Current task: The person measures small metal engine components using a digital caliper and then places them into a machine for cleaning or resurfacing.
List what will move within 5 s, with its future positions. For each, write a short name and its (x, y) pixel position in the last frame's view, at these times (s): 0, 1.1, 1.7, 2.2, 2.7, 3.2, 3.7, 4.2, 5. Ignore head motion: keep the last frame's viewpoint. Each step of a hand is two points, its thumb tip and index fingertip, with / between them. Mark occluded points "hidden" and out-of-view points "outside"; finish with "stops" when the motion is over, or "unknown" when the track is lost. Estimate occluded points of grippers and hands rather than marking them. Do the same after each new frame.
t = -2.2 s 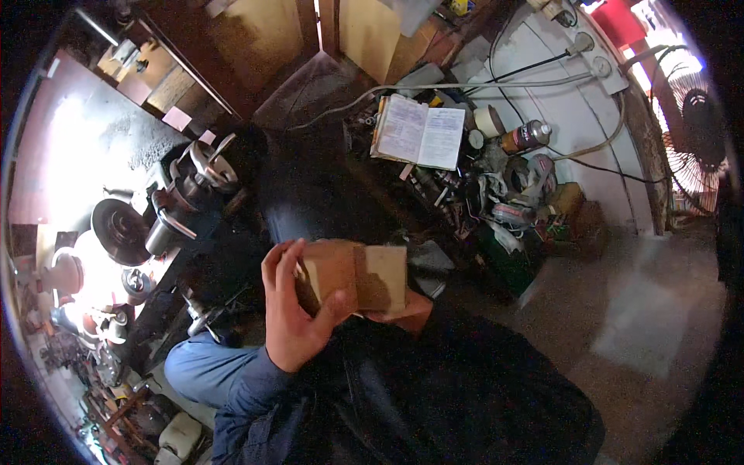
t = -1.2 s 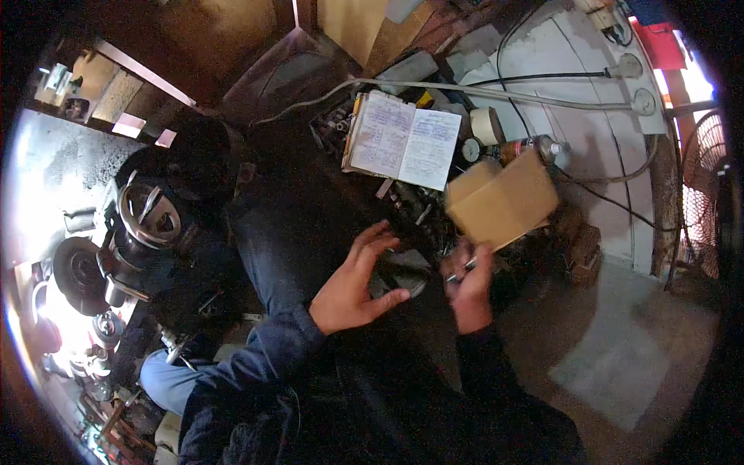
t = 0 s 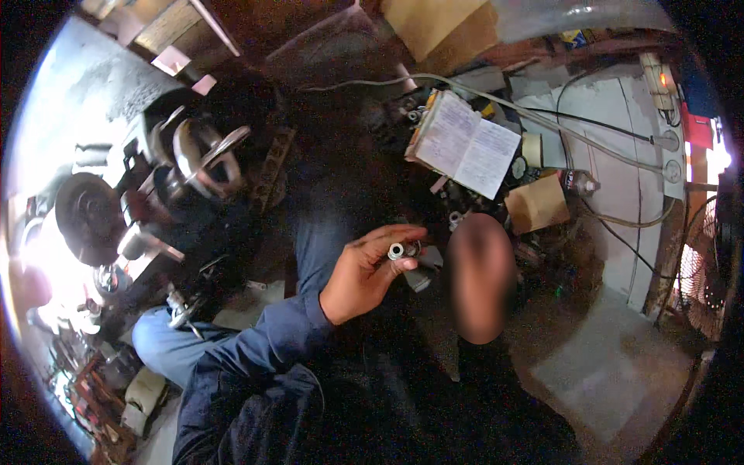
flanged metal engine component: (401, 250) (306, 318) (290, 314) (288, 314) (260, 277) (288, 295) (296, 285) (290, 288) (216, 306)
cylindrical metal engine component: hidden (321, 311) (305, 305) (299, 302) (303, 296) (319, 291) (327, 277) (320, 282) (241, 296)
left hand: (413, 263)/(419, 237) (327, 335)/(304, 315) (306, 328)/(289, 306) (300, 317)/(278, 304) (262, 278)/(283, 285) (319, 309)/(310, 297) (320, 299)/(316, 282) (310, 303)/(310, 285) (242, 324)/(246, 295)
right hand: (454, 237)/(466, 222) (323, 323)/(327, 307) (306, 319)/(312, 304) (303, 315)/(303, 303) (306, 309)/(309, 294) (324, 308)/(328, 287) (513, 275)/(514, 273) (525, 275)/(529, 274) (401, 274)/(410, 238)

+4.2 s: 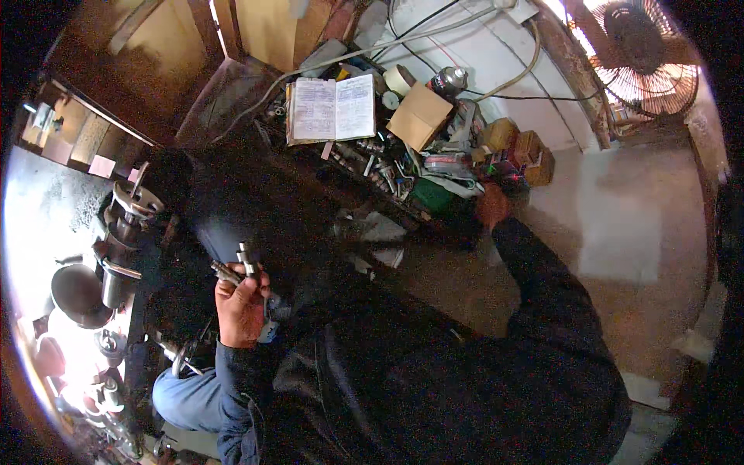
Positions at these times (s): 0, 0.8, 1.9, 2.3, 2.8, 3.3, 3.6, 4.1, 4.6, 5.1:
flanged metal engine component: (227, 274) (180, 313) (188, 321) (188, 333) (202, 335) (202, 336) (195, 333) (190, 325) (186, 329) (189, 340)
cylindrical metal engine component: (248, 260) (188, 290) (201, 298) (206, 316) (218, 320) (218, 322) (211, 310) (208, 301) (200, 304) (208, 319)
green digital caliper: hidden (269, 187) (214, 269) (212, 293) (215, 299) (219, 298) (214, 286) (217, 267) (217, 286) (217, 302)
left hand: (248, 281)/(242, 267) (196, 313)/(196, 292) (216, 308)/(199, 304) (214, 313)/(198, 317) (226, 315)/(208, 311) (224, 315)/(207, 313) (226, 319)/(203, 307) (218, 310)/(206, 301) (200, 329)/(209, 304) (206, 346)/(215, 318)
right hand: (477, 194)/(482, 191) (287, 212)/(290, 187) (244, 293)/(223, 247) (244, 317)/(216, 266) (253, 315)/(245, 283) (259, 313)/(246, 278) (250, 311)/(240, 271) (248, 289)/(235, 251) (243, 309)/(246, 278) (248, 327)/(248, 284)

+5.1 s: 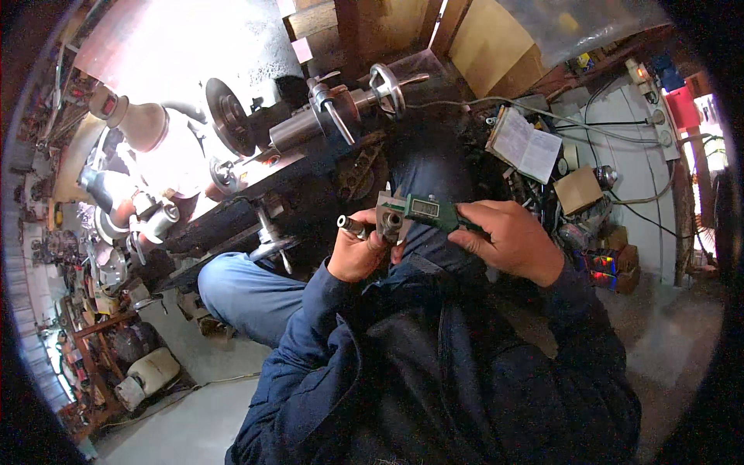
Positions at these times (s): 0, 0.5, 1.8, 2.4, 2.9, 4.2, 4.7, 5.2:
flanged metal engine component: (352, 227) (351, 231) (368, 223) (382, 218) (386, 228) (375, 201) (373, 209) (361, 206)
cylindrical metal engine component: (393, 221) (390, 233) (410, 205) (380, 183) (386, 181) (376, 178) (372, 185) (350, 183)
green digital caliper: (427, 210) (427, 212) (449, 197) (434, 200) (422, 211) (494, 151) (592, 130) hidden
left hand: (373, 241)/(394, 225) (372, 248)/(392, 227) (404, 227)/(392, 226) (404, 222)/(397, 216) (405, 231)/(402, 222) (395, 218)/(401, 205) (355, 203)/(384, 202) (343, 203)/(368, 201)
right hand: (452, 244)/(460, 215) (453, 249)/(461, 211) (466, 228)/(471, 189) (451, 231)/(454, 191) (441, 244)/(454, 211) (500, 194)/(501, 175) (586, 160)/(570, 154) (585, 184)/(588, 184)

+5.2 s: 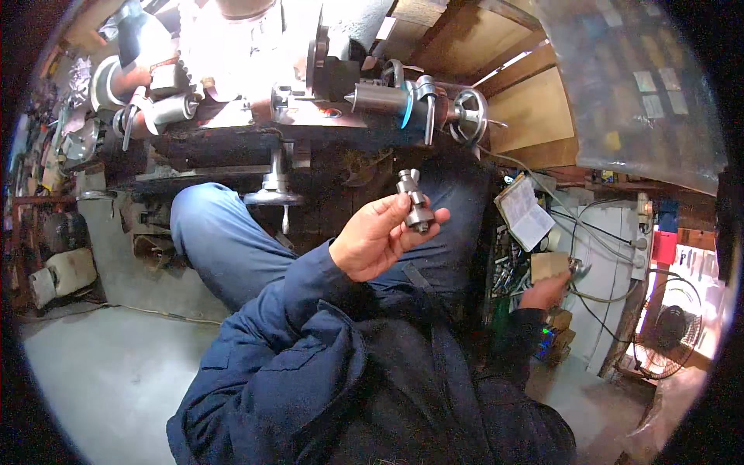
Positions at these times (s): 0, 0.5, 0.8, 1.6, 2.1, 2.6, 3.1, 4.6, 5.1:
flanged metal engine component: (414, 203) (415, 213) (423, 227) (449, 248) (472, 245) (492, 238) (504, 281) (449, 68) (479, 132)
cylindrical metal engine component: (414, 178) (371, 171) (374, 192) (454, 225) (475, 223) (479, 217) hidden hidden hidden
left hand: (399, 193)/(421, 202) (419, 224)/(419, 205) (420, 224)/(422, 213) (453, 261)/(449, 259) (476, 257)/(472, 254) (487, 224)/(483, 224) (489, 250)/(496, 240) (173, 94)/(146, 103) (57, 178)/(60, 192)
right hand: (560, 266)/(561, 268) (512, 318)/(514, 326) (507, 324)/(506, 332) (500, 331)/(494, 333) (479, 222)/(467, 212) (491, 237)/(481, 228) (504, 286)/(505, 291) (444, 71)/(449, 54) (465, 129)/(479, 115)

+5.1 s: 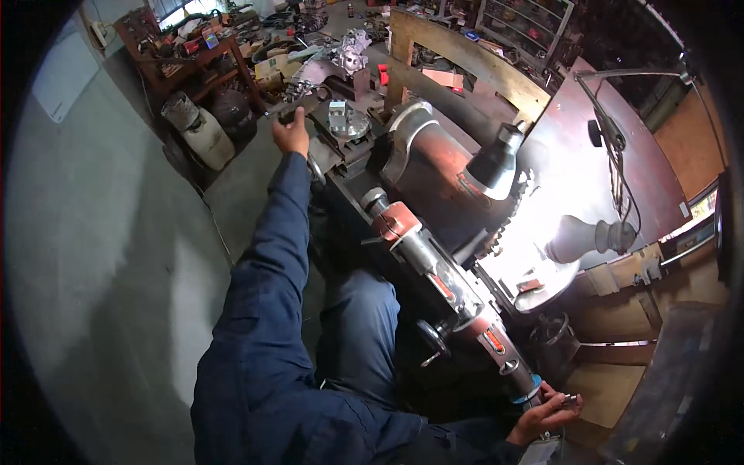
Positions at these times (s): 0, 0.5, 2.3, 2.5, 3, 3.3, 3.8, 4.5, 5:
flanged metal engine component: (568, 401) (566, 389) (502, 350) (499, 349) (494, 348) (492, 356) (484, 402) (490, 412) (491, 370)
left hand: (302, 109)/(290, 117) (315, 122)/(290, 122) (486, 351)/(501, 331) (482, 341)/(494, 334) (488, 346)/(492, 338) (494, 365)/(501, 355) (503, 390)/(518, 394) (510, 400)/(524, 401) (486, 375)/(489, 362)
right hand: (564, 395)/(577, 391) (565, 385)/(572, 379) (491, 356)/(516, 342) (493, 366)/(528, 346) (509, 403)/(548, 393) (507, 397)/(542, 391) (513, 396)/(539, 386) (518, 421)/(541, 405) (491, 385)/(501, 376)

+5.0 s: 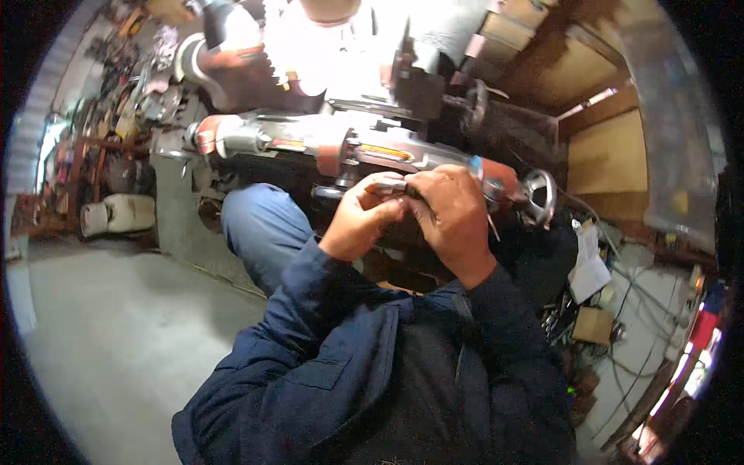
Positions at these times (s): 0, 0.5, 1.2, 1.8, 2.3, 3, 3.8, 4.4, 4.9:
flanged metal engine component: (391, 185) (371, 158) (389, 159) (384, 159) (385, 161) (388, 160) (381, 159) stops
machine tailstock with blue ring and handwheel: (479, 174) (479, 174) (491, 177) (483, 180) (486, 179) (485, 177) (492, 186) (482, 182) (482, 182)
left hand: (403, 195)/(403, 178) (383, 163)/(387, 152) (384, 161)/(383, 147) (279, 161)/(297, 155) (317, 105)/(348, 119) (326, 113)/(345, 131) (321, 103)/(341, 110) (291, 194)/(294, 191) (345, 181)/(354, 179)
right hand: (416, 202)/(415, 184) (395, 171)/(394, 151) (428, 176)/(431, 160) (418, 173)/(424, 160) (424, 178)/(425, 160) (425, 177)/(429, 157) (495, 239)/(499, 239) (497, 222)/(498, 211) (484, 230)/(501, 209)

